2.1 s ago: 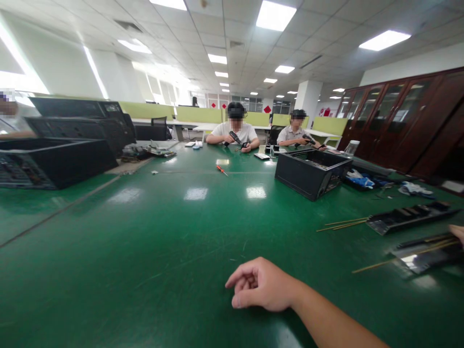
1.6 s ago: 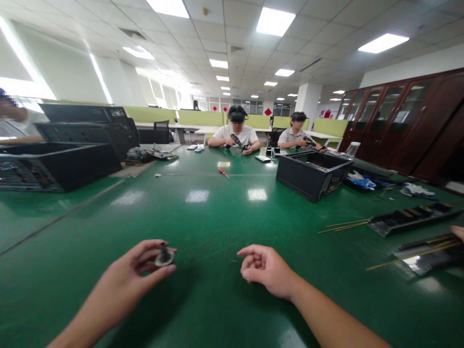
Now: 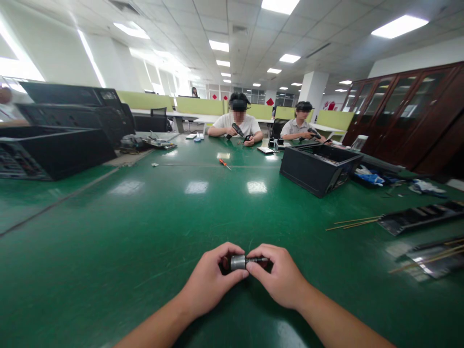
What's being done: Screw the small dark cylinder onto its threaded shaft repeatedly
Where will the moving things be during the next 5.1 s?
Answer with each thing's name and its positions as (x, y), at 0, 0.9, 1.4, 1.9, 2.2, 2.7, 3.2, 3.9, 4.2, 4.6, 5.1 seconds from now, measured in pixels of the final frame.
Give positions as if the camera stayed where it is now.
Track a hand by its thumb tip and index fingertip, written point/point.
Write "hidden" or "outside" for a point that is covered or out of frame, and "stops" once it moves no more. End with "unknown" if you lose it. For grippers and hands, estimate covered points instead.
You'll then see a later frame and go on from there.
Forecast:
small dark metal cylinder with threaded shaft: (240, 262) (240, 261) (239, 261) (238, 259) (238, 260) (238, 259) (236, 256) (232, 254) (232, 254) (229, 253) (228, 252)
left hand: (246, 270)/(245, 259) (246, 271)/(245, 259) (245, 270)/(244, 257) (243, 270)/(243, 256) (243, 269)/(241, 254) (243, 266)/(240, 253) (240, 264)/(237, 250) (236, 258)/(232, 247) (235, 259)/(232, 247) (232, 257)/(229, 245) (232, 254)/(228, 244)

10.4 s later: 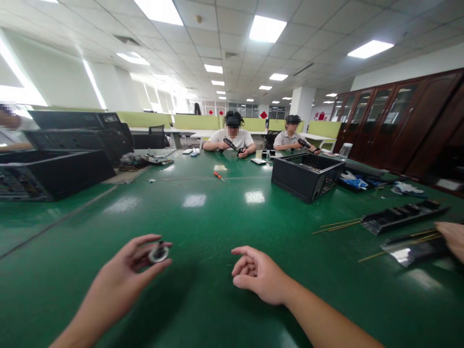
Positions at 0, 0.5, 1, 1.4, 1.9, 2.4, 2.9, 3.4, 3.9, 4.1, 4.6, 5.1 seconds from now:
small dark metal cylinder with threaded shaft: (159, 253) (222, 276) (225, 281) stops
left hand: (171, 252)/(160, 238) (226, 287)/(230, 268) (226, 293)/(230, 270) (225, 290)/(230, 274) (227, 290)/(231, 279) (227, 289)/(230, 281) (227, 288)/(229, 280) (226, 288)/(229, 280) (225, 288)/(230, 279) stops
right hand: (233, 285)/(231, 255) (248, 284)/(236, 256) (241, 289)/(234, 275) (237, 285)/(235, 283) (235, 286)/(233, 284) (235, 286)/(233, 284) (236, 285)/(234, 284) stops

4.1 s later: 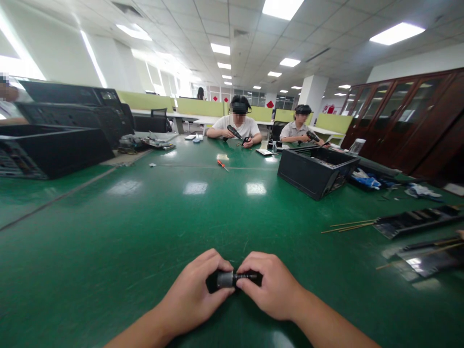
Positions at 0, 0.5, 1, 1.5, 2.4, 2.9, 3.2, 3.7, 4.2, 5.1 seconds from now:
small dark metal cylinder with threaded shaft: (228, 279) (228, 278) (228, 278) (228, 277) (227, 276) (225, 273) (225, 273) (225, 271) (224, 270) (222, 267)
left hand: (226, 285)/(232, 276) (226, 285)/(231, 275) (227, 283)/(230, 274) (226, 283)/(230, 273) (225, 281)/(230, 271) (223, 279)/(227, 269) (223, 278)/(227, 269) (223, 277)/(226, 268) (222, 275)/(225, 266) (221, 274)/(224, 265)
right hand: (241, 283)/(236, 281) (240, 283)/(237, 281) (241, 281)/(238, 279) (241, 283)/(239, 278) (242, 278)/(240, 278) (245, 274)/(242, 275) (245, 273)/(242, 275) (246, 272)/(243, 273) (247, 270)/(244, 271) (249, 267)/(247, 268)

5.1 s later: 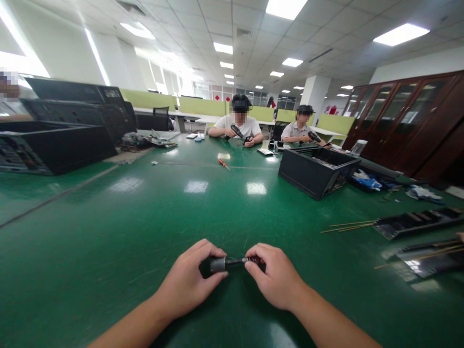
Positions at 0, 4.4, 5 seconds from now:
right hand: (249, 264)/(246, 265) (249, 249)/(245, 251) (249, 251)/(245, 252)

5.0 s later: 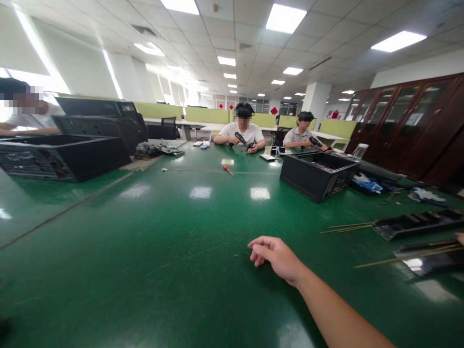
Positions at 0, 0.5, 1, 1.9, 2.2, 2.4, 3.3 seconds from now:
small dark metal cylinder with threaded shaft: hidden (202, 237) (236, 252) (240, 256) stops
right hand: (252, 247)/(248, 249) (260, 256)/(253, 237) (265, 248)/(255, 237) (248, 261)/(245, 257) stops

